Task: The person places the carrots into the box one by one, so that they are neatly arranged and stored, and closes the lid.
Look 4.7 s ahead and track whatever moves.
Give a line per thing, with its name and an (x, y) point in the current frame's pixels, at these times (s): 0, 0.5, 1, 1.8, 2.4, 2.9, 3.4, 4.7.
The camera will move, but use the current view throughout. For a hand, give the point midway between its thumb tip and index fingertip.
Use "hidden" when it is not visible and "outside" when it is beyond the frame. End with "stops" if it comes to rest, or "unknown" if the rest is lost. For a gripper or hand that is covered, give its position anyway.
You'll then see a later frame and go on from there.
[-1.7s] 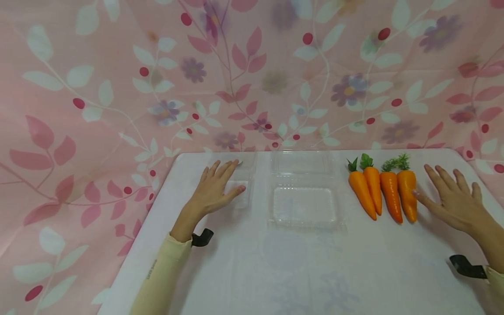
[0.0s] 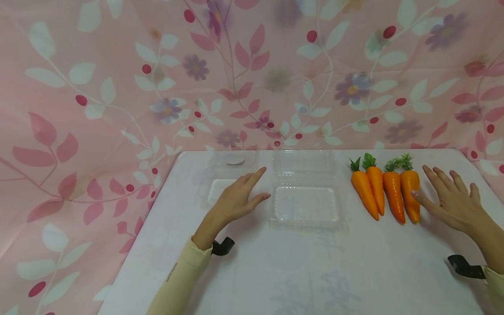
right hand: (420, 181) (421, 181) (419, 182) (421, 183) (419, 182) (419, 182) (417, 182) (422, 195)

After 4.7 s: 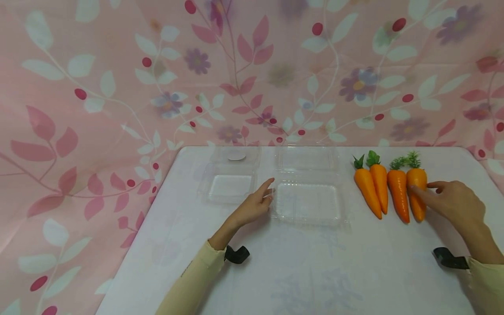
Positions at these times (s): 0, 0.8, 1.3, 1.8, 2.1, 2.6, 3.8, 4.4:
light orange carrot with feathery leaves: (417, 192) (423, 191) (429, 189) (433, 183) (431, 181) (417, 182) (372, 184) (353, 187)
right hand: (427, 195) (430, 194) (436, 192) (439, 183) (437, 181) (422, 182) (372, 184) (350, 185)

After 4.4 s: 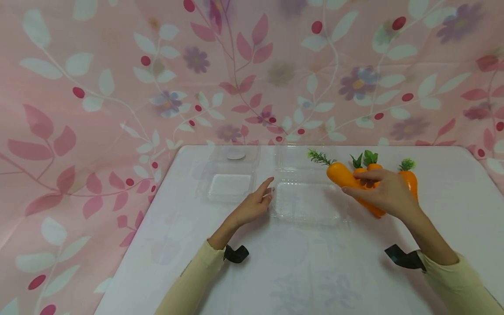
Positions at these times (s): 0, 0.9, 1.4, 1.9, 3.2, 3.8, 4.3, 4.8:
light orange carrot with feathery leaves: (352, 186) (323, 188) (313, 194) (308, 199) (308, 207) stops
right hand: (349, 185) (319, 188) (311, 195) (304, 203) (303, 210) (313, 197) (333, 187) (350, 178)

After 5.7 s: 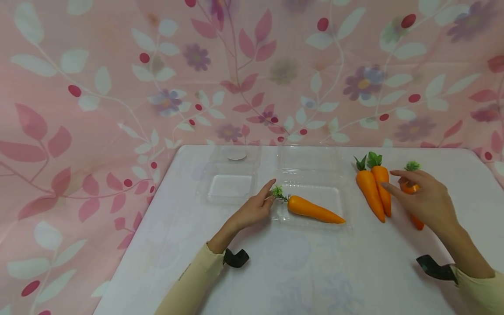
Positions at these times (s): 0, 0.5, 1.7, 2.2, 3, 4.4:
right hand: (389, 182) (399, 184) (418, 189) (421, 193) (421, 198) (425, 190)

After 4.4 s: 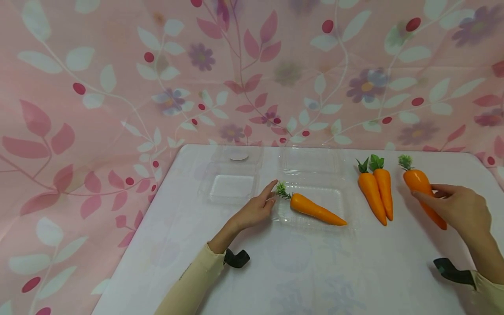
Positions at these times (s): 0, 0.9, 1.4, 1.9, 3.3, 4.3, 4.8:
dark orange carrot with bushy leaves: (424, 196) (409, 192) (398, 191) (389, 189) (353, 186) (327, 188) (319, 192)
right hand: (428, 194) (410, 191) (400, 189) (387, 188) (350, 185) (323, 187) (314, 193)

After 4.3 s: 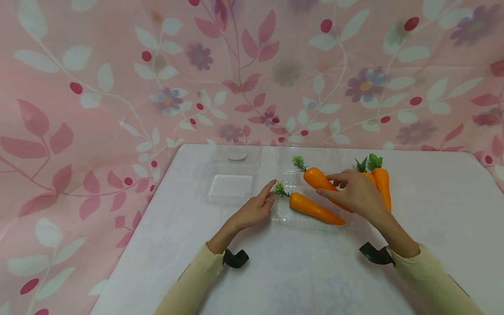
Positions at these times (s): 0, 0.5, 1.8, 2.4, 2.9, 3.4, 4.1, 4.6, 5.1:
dark orange carrot with bushy leaves: (326, 187) (317, 191) (313, 201) stops
right hand: (321, 187) (313, 192) (311, 202) (314, 201) (326, 188) (339, 166) (341, 156) (344, 162) (346, 156)

